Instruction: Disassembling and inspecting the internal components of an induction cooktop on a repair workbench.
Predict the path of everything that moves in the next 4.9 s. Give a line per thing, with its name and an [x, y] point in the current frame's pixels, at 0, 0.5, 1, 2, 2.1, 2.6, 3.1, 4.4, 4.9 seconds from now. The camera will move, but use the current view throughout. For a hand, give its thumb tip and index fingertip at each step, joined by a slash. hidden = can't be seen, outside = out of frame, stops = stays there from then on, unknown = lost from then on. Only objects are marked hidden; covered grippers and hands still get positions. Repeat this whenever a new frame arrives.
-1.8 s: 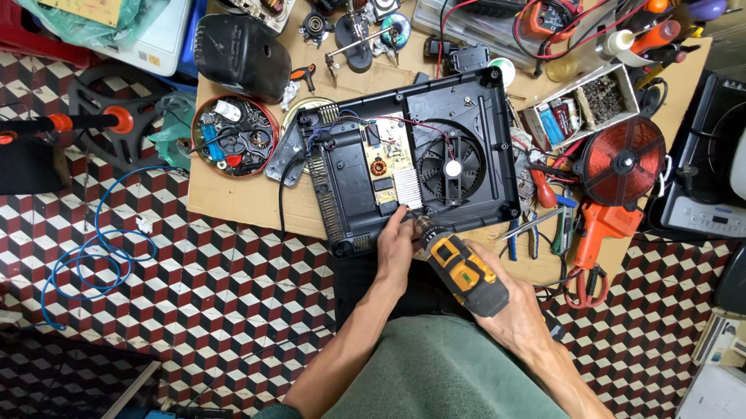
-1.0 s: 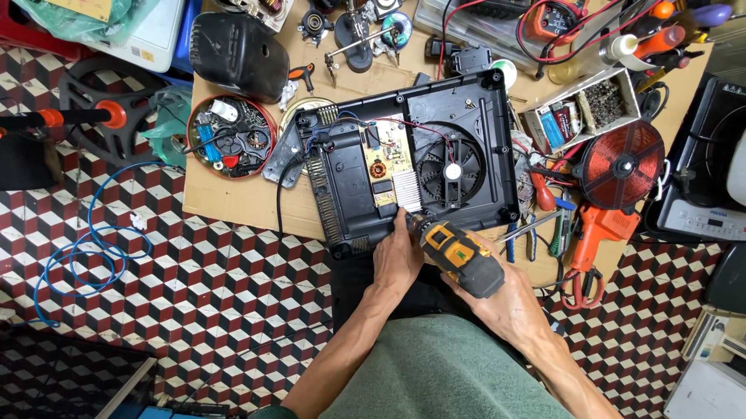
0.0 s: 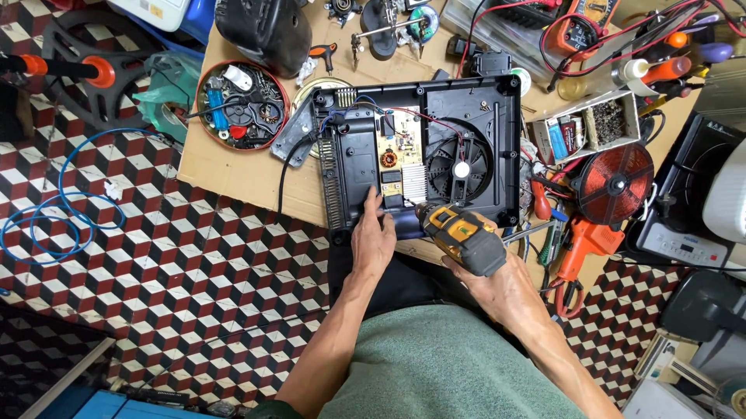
yellow and black cordless drill: [464, 240] [460, 237] [457, 235] [456, 231] [457, 231] [575, 266] [597, 334] [550, 250] [547, 246]
left hand: [387, 217]/[369, 186] [386, 219]/[368, 184] [383, 222]/[366, 187] [390, 217]/[375, 189] [391, 216]/[381, 190] [387, 208]/[389, 190] [401, 189]/[380, 202] [377, 183]/[381, 186] [380, 181]/[385, 172]
right hand: [447, 264]/[456, 241] [444, 262]/[461, 218] [444, 257]/[460, 211] [457, 254]/[463, 198] [455, 255]/[462, 198] [540, 283]/[546, 260] [575, 322]/[583, 309] [557, 239]/[547, 232] [528, 243]/[519, 252]

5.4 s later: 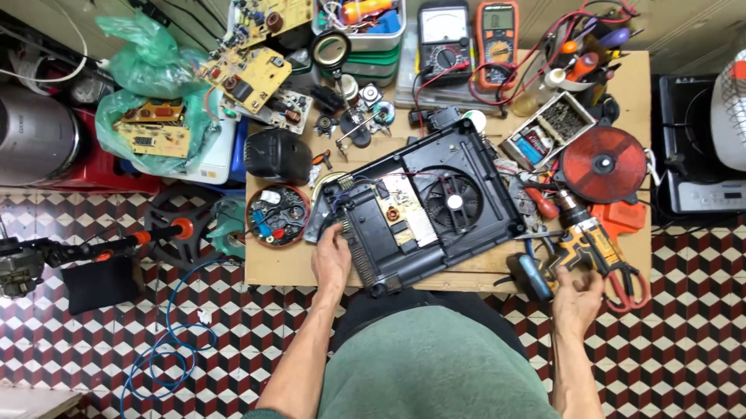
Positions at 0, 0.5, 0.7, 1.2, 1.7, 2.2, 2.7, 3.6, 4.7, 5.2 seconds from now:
round copper induction coil: [603, 164] [603, 164] [603, 164] [603, 164] [603, 164] [603, 164] [603, 164] [603, 164] [576, 178] [570, 179]
left hand: [340, 236]/[339, 224] [365, 200]/[365, 194] [372, 201]/[375, 192] [388, 180]/[388, 174] [437, 163]/[440, 154] [437, 158]/[433, 155] [377, 200]/[376, 196] [380, 265]/[382, 256] [526, 189]/[519, 177] [553, 194]/[547, 186]
right hand: [561, 269]/[589, 268] [480, 305]/[505, 298] [472, 316]/[495, 309] [469, 219]/[477, 213] [473, 163]/[474, 160] [456, 150]/[458, 141] [452, 151]/[456, 153] [395, 250]/[386, 251] [625, 199]/[617, 205] [611, 202]/[604, 203]

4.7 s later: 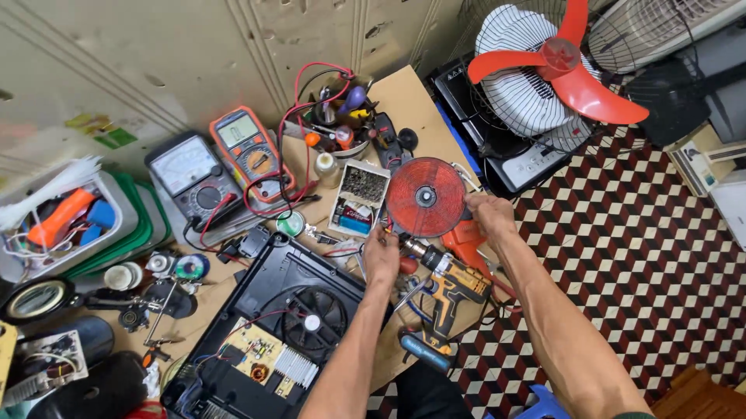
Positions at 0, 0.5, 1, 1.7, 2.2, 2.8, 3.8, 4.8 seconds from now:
round copper induction coil: [425, 197] [419, 205] [425, 218] outside outside outside [371, 411] [355, 415]
left hand: [393, 235]/[382, 225] [413, 230]/[407, 221] [404, 239]/[408, 238] outside outside outside/[295, 415] [247, 359]/[244, 351] [273, 355]/[266, 351]
right hand: [469, 196]/[468, 203] [455, 217]/[452, 218] [467, 253]/[463, 238] [374, 399]/[374, 394] [363, 395]/outside outside outside outside

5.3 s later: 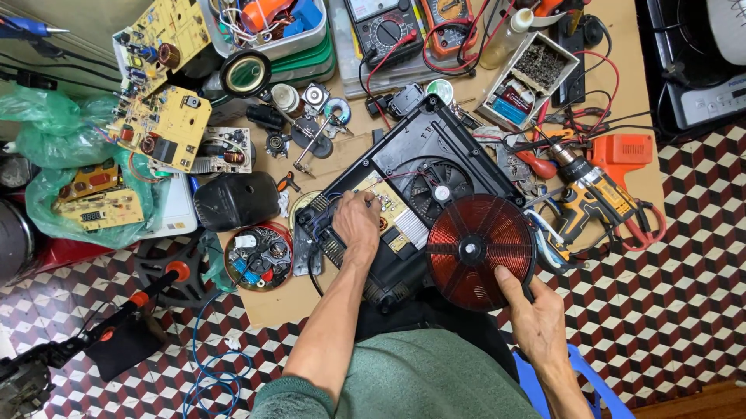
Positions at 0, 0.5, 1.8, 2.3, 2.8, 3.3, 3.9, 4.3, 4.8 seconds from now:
round copper induction coil: [474, 250] [472, 249] [394, 291] [390, 291] [454, 286] [462, 272] [423, 273] [351, 267] [305, 270]
left hand: [377, 202]/[371, 199] [379, 200]/[372, 197] [256, 270]/[258, 266] [208, 303]/[172, 289] [361, 216]/[362, 220] [357, 199]/[351, 195] [354, 206]/[343, 199] [327, 242]/[359, 233] [318, 254]/[352, 236]
right hand: [503, 271]/[497, 275] [500, 270]/[494, 278] [416, 307]/[424, 311] [418, 301]/[421, 312] [488, 303]/[478, 308] [497, 289]/[483, 296] [446, 300]/[447, 293] [353, 315]/[381, 317] [389, 306]/[390, 320]

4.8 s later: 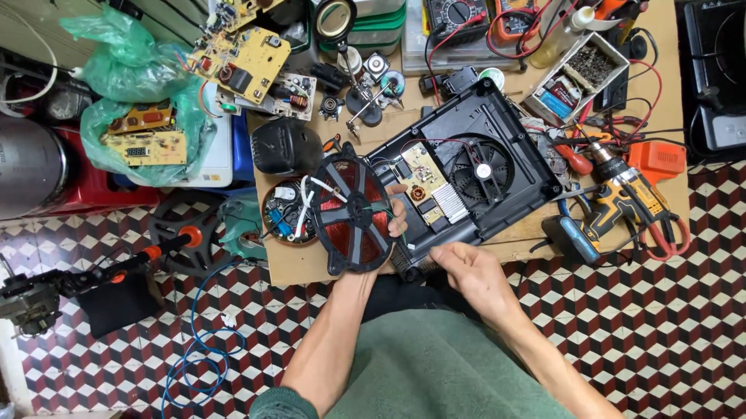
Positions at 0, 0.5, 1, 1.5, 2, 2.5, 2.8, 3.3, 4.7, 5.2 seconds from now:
round copper induction coil: [353, 212] [360, 212] [355, 217] [352, 212] [354, 250] [360, 221] [429, 224] [445, 232] [456, 224] [457, 221]
left hand: [370, 196]/[402, 187] [367, 199]/[397, 183] [354, 190]/[371, 178] [335, 178]/[374, 189] [354, 228]/[374, 205] [332, 189]/[367, 206] [386, 177]/[380, 194] [384, 190]/[399, 196] [440, 194]/[446, 194] [447, 194]/[447, 195]
right hand: [437, 250]/[434, 267] [447, 261]/[435, 253] [447, 232]/[428, 254] [455, 205]/[445, 205] [523, 187]/[519, 182] [543, 211]/[539, 203] [496, 214]/[515, 178] [484, 256]/[477, 231] [484, 266]/[460, 237] [481, 257]/[462, 232]

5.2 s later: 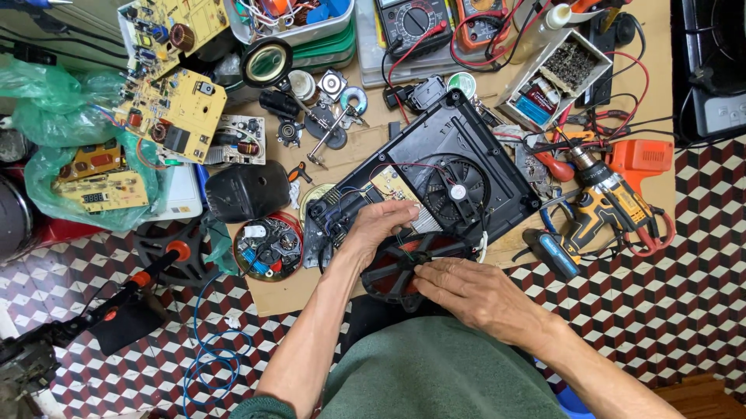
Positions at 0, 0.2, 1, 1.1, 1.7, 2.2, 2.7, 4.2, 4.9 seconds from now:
round copper induction coil: [414, 264] [412, 267] [405, 246] [404, 247] [426, 231] stops
left hand: [414, 213]/[417, 209] [399, 212]/[402, 209] [385, 192]/[387, 189] [387, 191]/[390, 190] [400, 175]/[400, 178] [402, 177]/[398, 183] [403, 177]/[399, 184] [402, 170]/[393, 177] [402, 167]/[390, 163]
right hand: [440, 301]/[418, 279] [434, 298]/[419, 279] [436, 244]/[428, 231] [434, 245]/[425, 232] [463, 221]/[456, 214] [458, 223]/[450, 217] [457, 223]/[449, 219] [455, 221]/[446, 217] [454, 213]/[447, 211]

